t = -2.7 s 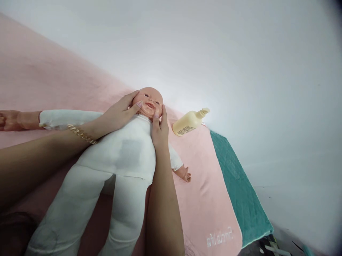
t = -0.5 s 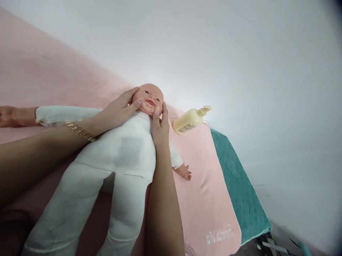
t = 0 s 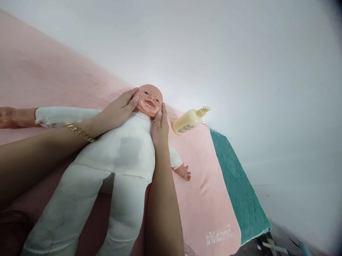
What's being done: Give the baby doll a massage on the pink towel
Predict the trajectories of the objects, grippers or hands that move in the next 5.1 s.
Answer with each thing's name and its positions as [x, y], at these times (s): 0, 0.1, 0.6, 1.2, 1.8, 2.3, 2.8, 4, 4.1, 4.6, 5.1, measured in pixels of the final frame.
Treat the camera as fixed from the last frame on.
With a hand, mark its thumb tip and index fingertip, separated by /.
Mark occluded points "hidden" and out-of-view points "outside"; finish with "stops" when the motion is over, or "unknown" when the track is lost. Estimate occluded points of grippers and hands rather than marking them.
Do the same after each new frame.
left hand: [142, 94]/[144, 90] [141, 94]/[144, 91] [147, 100]/[146, 90] [145, 99]/[144, 89] [146, 99]/[144, 89] [140, 94]/[141, 89] [149, 104]/[144, 90] [147, 101]/[139, 88] [147, 100]/[141, 88] [147, 100]/[144, 89] [143, 98]/[141, 88]
right hand: [161, 108]/[162, 101] [159, 108]/[163, 101] [155, 107]/[163, 101] [157, 107]/[164, 101] [157, 107]/[163, 101] [159, 108]/[163, 102] [150, 109]/[164, 102] [155, 108]/[164, 102] [156, 108]/[164, 101] [156, 107]/[163, 101] [159, 109]/[163, 101]

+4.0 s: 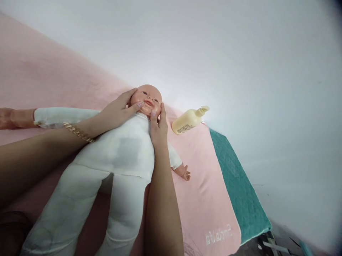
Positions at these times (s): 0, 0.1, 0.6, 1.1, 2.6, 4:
left hand: [146, 101]/[138, 88] [146, 100]/[140, 88] [146, 100]/[143, 89] [142, 98]/[140, 89] [142, 101]/[136, 89] [138, 95]/[134, 88]

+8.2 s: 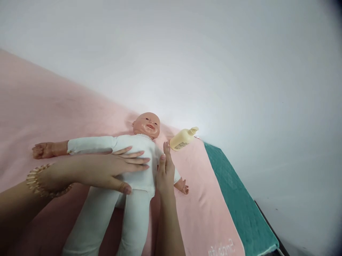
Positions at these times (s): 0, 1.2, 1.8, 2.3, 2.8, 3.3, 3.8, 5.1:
right hand: [163, 152]/[164, 142] [125, 187]/[115, 180] [138, 165]/[137, 149] [152, 156]/[153, 147] [153, 157]/[153, 147] [154, 156]/[155, 144] [124, 189]/[113, 183] [153, 156]/[154, 146]

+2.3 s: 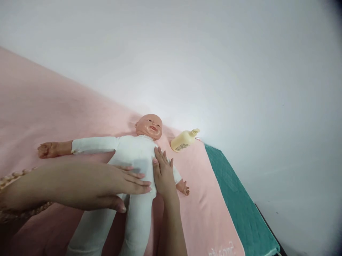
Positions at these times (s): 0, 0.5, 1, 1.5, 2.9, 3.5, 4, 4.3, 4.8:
left hand: [123, 203]/[149, 185] [133, 183]/[147, 152] [126, 179]/[134, 138] [123, 178]/[134, 140] [139, 183]/[150, 157] [131, 164]/[134, 138] [127, 171]/[133, 138] [123, 174]/[133, 138] unknown
right hand: [154, 158]/[155, 148] [155, 158]/[155, 148] [156, 158]/[157, 145] [128, 190]/[117, 184] [155, 157]/[155, 148] [155, 157]/[156, 147] [126, 207]/[110, 189] [123, 196]/[114, 182] [140, 165]/[143, 149]

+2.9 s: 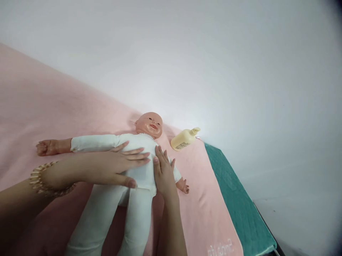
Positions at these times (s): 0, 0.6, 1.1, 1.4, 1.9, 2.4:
left hand: [139, 182]/[150, 156] [131, 162]/[133, 136] [126, 169]/[132, 137] [123, 173]/[132, 137] unknown
right hand: [155, 156]/[155, 146] [155, 156]/[156, 146] [125, 207]/[110, 188] [122, 195]/[113, 181] [140, 164]/[142, 148] [147, 159]/[152, 146]

